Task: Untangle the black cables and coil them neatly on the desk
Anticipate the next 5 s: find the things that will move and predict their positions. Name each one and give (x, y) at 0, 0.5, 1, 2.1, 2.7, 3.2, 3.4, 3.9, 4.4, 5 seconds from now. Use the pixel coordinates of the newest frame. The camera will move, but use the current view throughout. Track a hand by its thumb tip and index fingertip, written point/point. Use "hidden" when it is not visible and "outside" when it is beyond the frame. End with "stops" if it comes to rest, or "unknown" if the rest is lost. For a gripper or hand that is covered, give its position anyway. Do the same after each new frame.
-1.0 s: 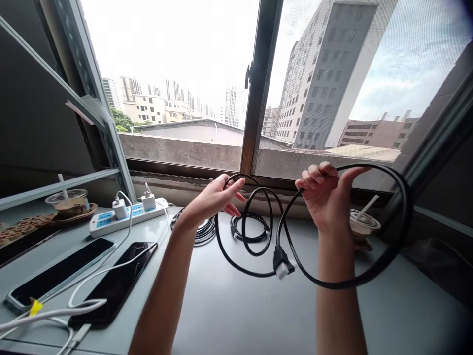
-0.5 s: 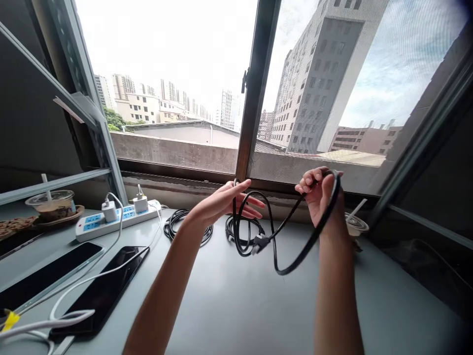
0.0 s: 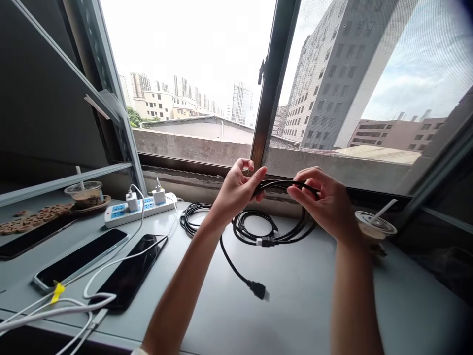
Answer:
black HDMI cable: (275, 209) (277, 208) (286, 194) (307, 182) (284, 177) (275, 186) (279, 192) (277, 200) (283, 212) (277, 212)
left hand: (268, 169)/(255, 171) (296, 197)/(278, 180) (270, 176)/(254, 197) unknown
right hand: (287, 190)/(295, 188) (297, 186)/(289, 181) (311, 174)/(314, 175) (318, 177)/(308, 180) (321, 169)/(320, 146) (312, 167)/(306, 157) (310, 168)/(302, 160) (293, 178)/(287, 169) (288, 182)/(282, 182) (284, 185)/(279, 184)

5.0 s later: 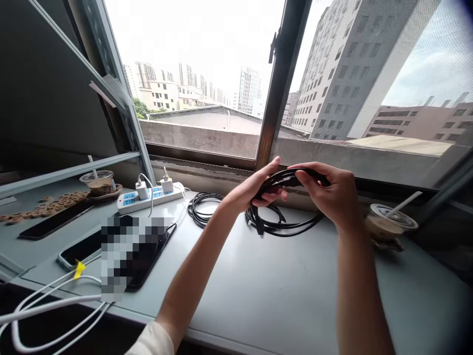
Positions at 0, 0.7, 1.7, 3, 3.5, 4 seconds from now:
black HDMI cable: (287, 201) (278, 201) (266, 210) (264, 215) stops
left hand: (284, 159)/(285, 194) (284, 159)/(270, 184) (257, 196)/(255, 195) (247, 200)/(249, 200) (255, 214)/(255, 209) (252, 220)/(255, 216)
right hand: (296, 172)/(289, 171) (275, 177)/(277, 170) (273, 201)/(273, 195) (280, 196)/(278, 195) (285, 204)/(285, 202) (284, 214)/(288, 211)

